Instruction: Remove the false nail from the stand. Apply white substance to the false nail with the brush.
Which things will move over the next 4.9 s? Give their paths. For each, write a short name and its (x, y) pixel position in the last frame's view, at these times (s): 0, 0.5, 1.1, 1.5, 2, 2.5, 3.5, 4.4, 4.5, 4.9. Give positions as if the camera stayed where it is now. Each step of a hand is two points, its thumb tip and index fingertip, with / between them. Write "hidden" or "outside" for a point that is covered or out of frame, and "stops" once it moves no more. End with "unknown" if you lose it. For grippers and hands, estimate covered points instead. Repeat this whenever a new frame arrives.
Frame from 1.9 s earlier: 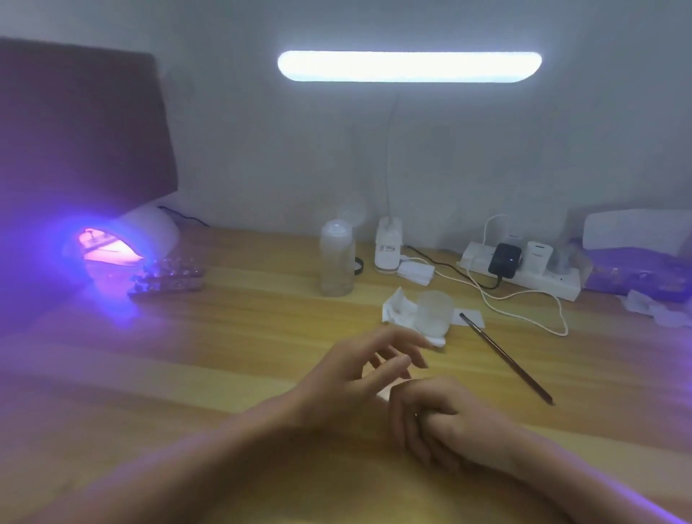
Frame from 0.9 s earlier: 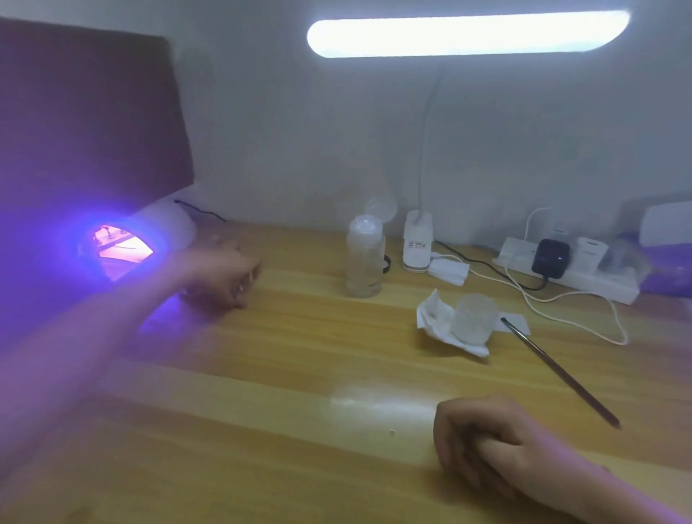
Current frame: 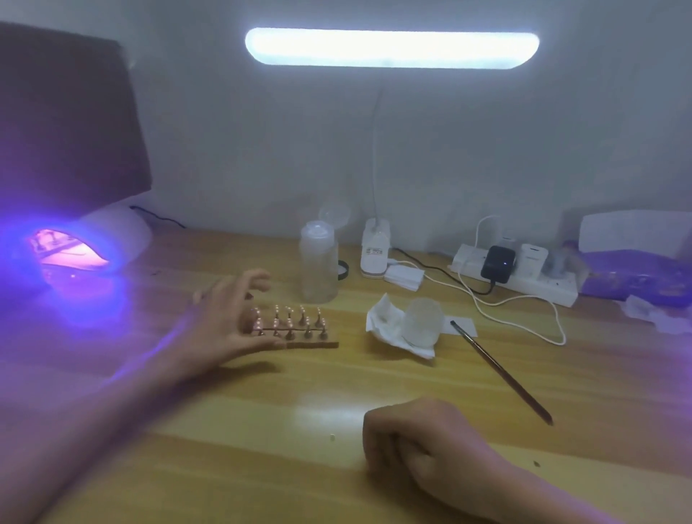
wooden nail stand: (294, 341) (292, 339) (327, 403) (429, 402) stops
thin brown nail brush: (502, 372) (502, 372) (502, 372) (502, 360) (531, 242) (486, 278) (476, 286) (485, 293) (483, 292) (471, 293)
pink polka-dot false nail on metal holder: (257, 325) (259, 322) (284, 383) (391, 378) (393, 381) (402, 304) (408, 289) (405, 298) (406, 302) (409, 306)
left hand: (286, 346)/(273, 283) (269, 338)/(256, 271) (296, 417)/(300, 327) (398, 402)/(412, 334) (395, 389)/(404, 354) (412, 305)/(411, 272) (408, 292)/(396, 253) (400, 304)/(392, 268) (402, 306)/(394, 270) (404, 309)/(398, 271)
right hand: (415, 445)/(369, 456) (416, 448)/(374, 466) (474, 353)/(482, 345) (510, 375)/(503, 365) (524, 259)/(517, 233) (489, 266)/(492, 267) (480, 277)/(481, 279) (496, 283)/(498, 288) (493, 282)/(497, 287) (483, 283)/(484, 288)

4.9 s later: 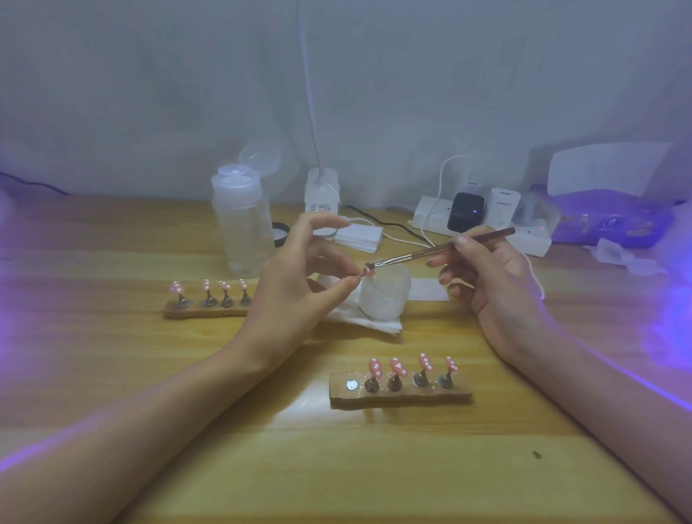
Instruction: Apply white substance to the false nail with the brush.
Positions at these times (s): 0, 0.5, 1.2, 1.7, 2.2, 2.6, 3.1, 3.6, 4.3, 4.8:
thin brown nail brush: (441, 247) (452, 247) (444, 248) (453, 246) (448, 251) (450, 244) (468, 235) (448, 229) (444, 242) (447, 247)
pink polka-dot false nail on metal holder: (367, 270) (368, 272) (368, 271) (367, 267) (366, 271) (365, 269) (326, 265) (346, 251) (327, 242) (338, 243)
small frosted jar: (384, 291) (384, 291) (384, 291) (384, 291) (384, 291) (384, 291) (384, 291) (386, 287) (370, 302) (371, 302)
left hand: (360, 275)/(349, 224) (360, 277)/(355, 227) (363, 283)/(352, 236) (365, 284)/(351, 235) (361, 282)/(359, 275) (362, 278)/(360, 275) (327, 273)/(328, 271) (351, 262)/(349, 261) (335, 251)/(331, 251) (339, 255)/(334, 252)
right hand: (455, 233)/(457, 239) (465, 234)/(472, 240) (460, 231)/(464, 239) (467, 233)/(474, 238) (462, 236)/(468, 241) (465, 230)/(470, 237) (484, 225)/(484, 230) (461, 225)/(428, 216) (460, 241)/(426, 237) (446, 228)/(455, 247)

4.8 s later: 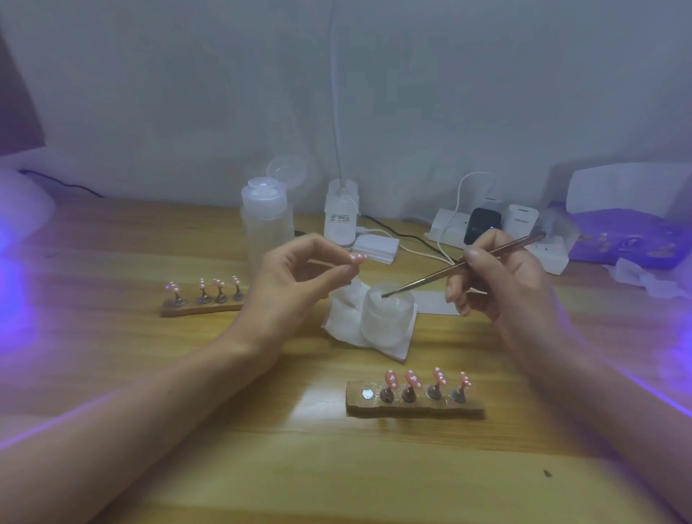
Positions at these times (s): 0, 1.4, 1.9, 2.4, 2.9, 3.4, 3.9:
thin brown nail brush: (464, 265) (483, 277) (488, 271) (454, 277) (462, 274) (463, 280) (457, 278)
pink polka-dot false nail on metal holder: (359, 257) (363, 279) (366, 286) (372, 293) stops
left hand: (359, 268)/(355, 266) (363, 290)/(354, 291) (362, 295)/(353, 300) (365, 301)/(355, 305) (364, 303)/(356, 308) stops
right hand: (464, 246)/(472, 265) (487, 265)/(494, 278) (498, 259)/(505, 275) (462, 263)/(469, 280) (470, 260)/(477, 277) (467, 264)/(474, 281) (461, 262)/(473, 281)

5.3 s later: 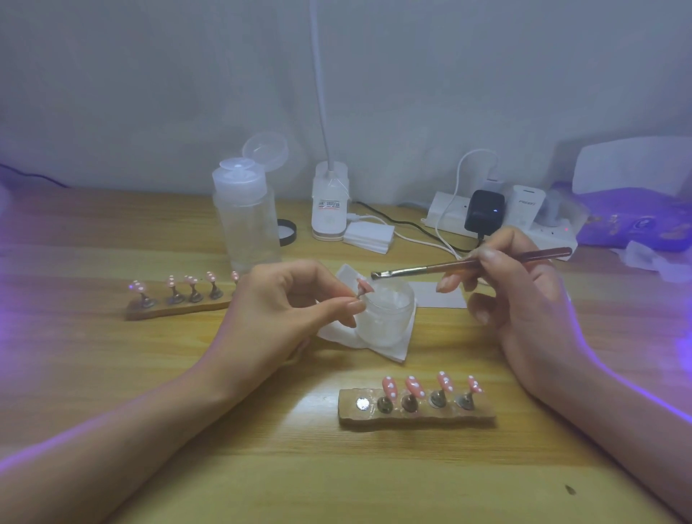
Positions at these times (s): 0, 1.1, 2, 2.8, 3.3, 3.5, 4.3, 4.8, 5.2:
thin brown nail brush: (471, 264) (469, 271) (468, 270) (517, 257) (523, 250) (467, 267) (466, 275) (468, 268) (468, 268)
right hand: (477, 250)/(484, 268) (471, 254)/(486, 273) (476, 253)/(490, 272) (513, 253)/(518, 249) (519, 242)/(524, 250) (484, 248)/(488, 268) (471, 253)/(488, 275) (479, 247)/(492, 272) (475, 247)/(488, 271)

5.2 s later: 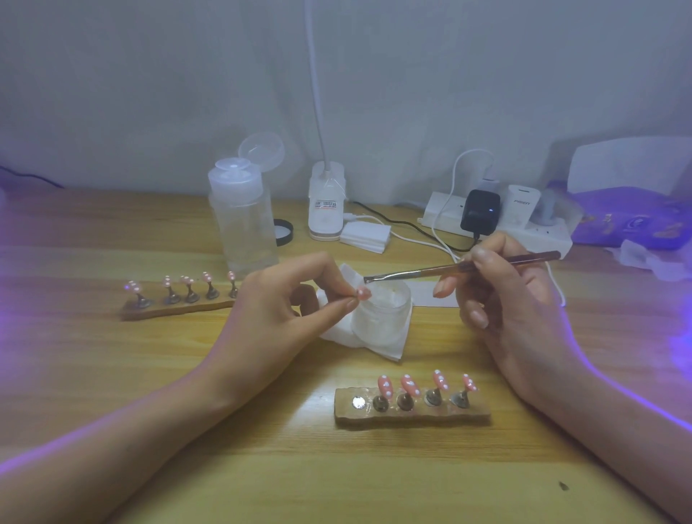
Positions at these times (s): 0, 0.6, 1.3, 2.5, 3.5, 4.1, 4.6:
thin brown nail brush: (463, 267) (466, 275) (468, 276) (472, 274) (515, 257) (526, 250) (455, 276)
right hand: (470, 246)/(482, 270) (473, 253)/(484, 275) (474, 255)/(487, 275) (476, 253)/(491, 275) (512, 249)/(516, 249) (528, 239)/(536, 246) (470, 250)/(479, 276)

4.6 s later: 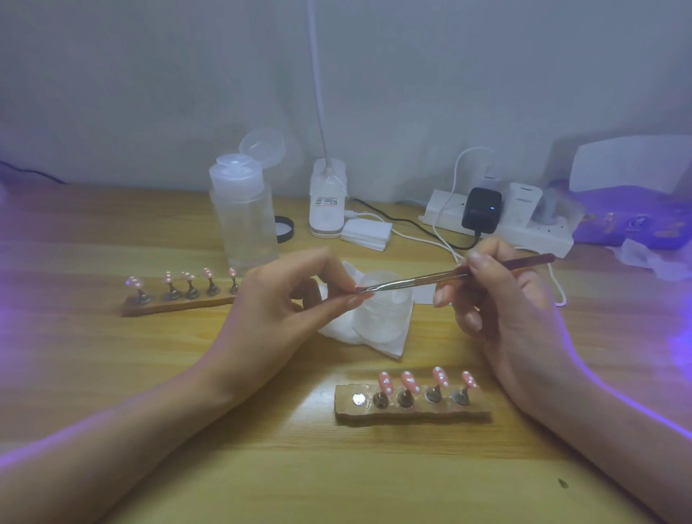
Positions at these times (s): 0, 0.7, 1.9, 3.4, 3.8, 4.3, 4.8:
thin brown nail brush: (456, 273) (474, 272) (475, 270) (516, 256) (522, 269) (532, 252) (527, 256)
pink polka-dot false nail on metal holder: (363, 292) (366, 293) (365, 293) (359, 290) (360, 291) (366, 359) (366, 386)
left hand: (369, 298)/(346, 305) (371, 300)/(347, 307) (364, 307)/(350, 315) (355, 306)/(340, 314) (359, 305)/(341, 314) (378, 387)/(369, 364) (368, 405)/(377, 396)
right hand: (471, 248)/(480, 274) (489, 250)/(497, 275) (488, 249)/(493, 272) (512, 243)/(516, 243) (516, 264)/(518, 255) (532, 244)/(535, 235) (532, 244)/(527, 238)

